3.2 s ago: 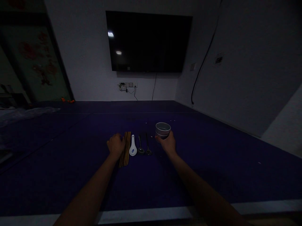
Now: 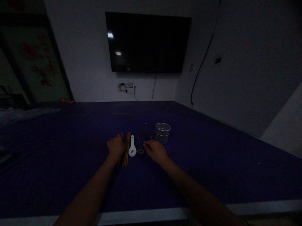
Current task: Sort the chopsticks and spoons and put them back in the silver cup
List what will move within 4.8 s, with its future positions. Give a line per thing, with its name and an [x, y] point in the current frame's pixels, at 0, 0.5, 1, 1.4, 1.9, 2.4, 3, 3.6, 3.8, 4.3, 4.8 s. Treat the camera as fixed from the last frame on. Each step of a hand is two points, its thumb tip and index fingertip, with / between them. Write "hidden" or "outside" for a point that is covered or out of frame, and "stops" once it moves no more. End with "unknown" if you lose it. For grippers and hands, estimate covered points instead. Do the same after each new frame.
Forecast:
pair of wooden chopsticks: [120, 150] [120, 150] [120, 150] [120, 150] [119, 145] [139, 148] [149, 142] [173, 108] [170, 112] [168, 117] [168, 118]
left hand: [122, 142]/[120, 140] [122, 143]/[118, 145] [122, 143]/[119, 145] [121, 144]/[119, 145] [121, 138]/[119, 141] [143, 140]/[141, 145] [146, 143]/[144, 144] [124, 135]/[124, 137] [122, 136]/[122, 138] stops
right hand: [145, 145]/[142, 143] [144, 146]/[142, 143] [144, 146]/[142, 144] [144, 146]/[142, 144] [144, 145]/[141, 143] [142, 136]/[143, 150] [151, 132]/[148, 140] [171, 105]/[172, 111] [168, 110]/[169, 115] [167, 117]/[167, 120] [166, 117]/[167, 121]

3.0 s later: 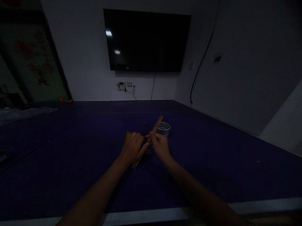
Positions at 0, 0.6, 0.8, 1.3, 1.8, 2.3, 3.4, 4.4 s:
pair of wooden chopsticks: [148, 142] [172, 107] [170, 111] [168, 116] [168, 118] stops
left hand: [146, 143]/[143, 144] [123, 135]/[123, 137] [121, 136]/[121, 138] [121, 138]/[122, 139] stops
right hand: [150, 131]/[147, 140] [170, 104]/[171, 110] [167, 110]/[169, 115] [166, 116]/[166, 119] [166, 117]/[166, 120] [166, 117]/[166, 120] [165, 116]/[167, 120] [167, 115]/[168, 120]

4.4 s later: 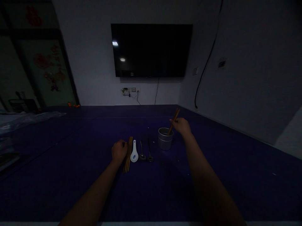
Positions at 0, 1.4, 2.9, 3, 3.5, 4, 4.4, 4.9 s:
left hand: [126, 143]/[126, 144] [127, 144]/[126, 144] [129, 146]/[128, 144] [129, 146]/[128, 144] [127, 146]/[127, 144] [128, 146]/[124, 148] stops
right hand: [170, 120]/[172, 125] [147, 145]/[147, 148] [146, 150]/[145, 151] stops

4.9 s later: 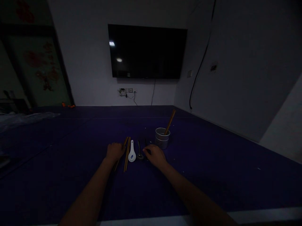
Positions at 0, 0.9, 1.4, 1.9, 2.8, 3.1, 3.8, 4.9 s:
pair of wooden chopsticks: [121, 154] [121, 154] [120, 154] [120, 154] [124, 145] [137, 151] [146, 153] [146, 156]
left hand: [125, 147]/[121, 150] [124, 148]/[121, 151] [123, 148]/[120, 150] [123, 148]/[120, 151] [125, 137]/[125, 144] [140, 141]/[140, 148] [146, 144]/[145, 151] [149, 146]/[148, 154]
right hand: [144, 150]/[142, 151] [144, 150]/[142, 152] [144, 150]/[142, 151] [144, 150]/[142, 152] [144, 149]/[142, 149] [142, 144]/[139, 149] [144, 141]/[138, 141] [146, 140]/[142, 145]

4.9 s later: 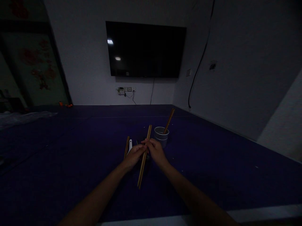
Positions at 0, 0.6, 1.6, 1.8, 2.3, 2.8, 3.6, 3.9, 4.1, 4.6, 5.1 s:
pair of wooden chopsticks: [145, 155] [158, 139] [187, 124] [181, 124] [173, 122] stops
left hand: [147, 145]/[147, 153] [150, 151]/[151, 156] [146, 144]/[145, 149] [146, 145]/[145, 150] [145, 143]/[145, 149] [145, 143]/[145, 150] [145, 144]/[145, 150] [145, 144]/[145, 150] [145, 143]/[145, 150] [132, 137]/[133, 138] [126, 144]/[124, 147]
right hand: [145, 139]/[140, 144] [163, 130]/[157, 135] [181, 125]/[178, 126] [177, 125]/[175, 130] [171, 123]/[169, 129] [168, 126]/[167, 131] [168, 126]/[167, 131] [168, 127]/[167, 130] [168, 127]/[167, 129] [174, 124]/[173, 121] [140, 149]/[140, 151]

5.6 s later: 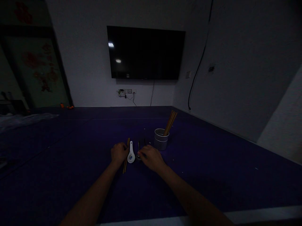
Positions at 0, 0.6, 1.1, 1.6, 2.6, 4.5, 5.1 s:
pair of wooden chopsticks: [126, 156] [126, 156] [124, 156] [122, 156] [123, 156] [126, 148] [141, 159]
left hand: [128, 148]/[127, 149] [127, 149]/[127, 149] [125, 149]/[125, 148] [126, 149]/[122, 149] [126, 148]/[123, 149] [128, 139]/[129, 145] [145, 148]/[145, 154]
right hand: [139, 153]/[138, 156] [139, 153]/[138, 156] [139, 153]/[139, 156] [139, 153]/[139, 156] [139, 153]/[139, 157] [140, 150]/[141, 155] [145, 140]/[143, 148]

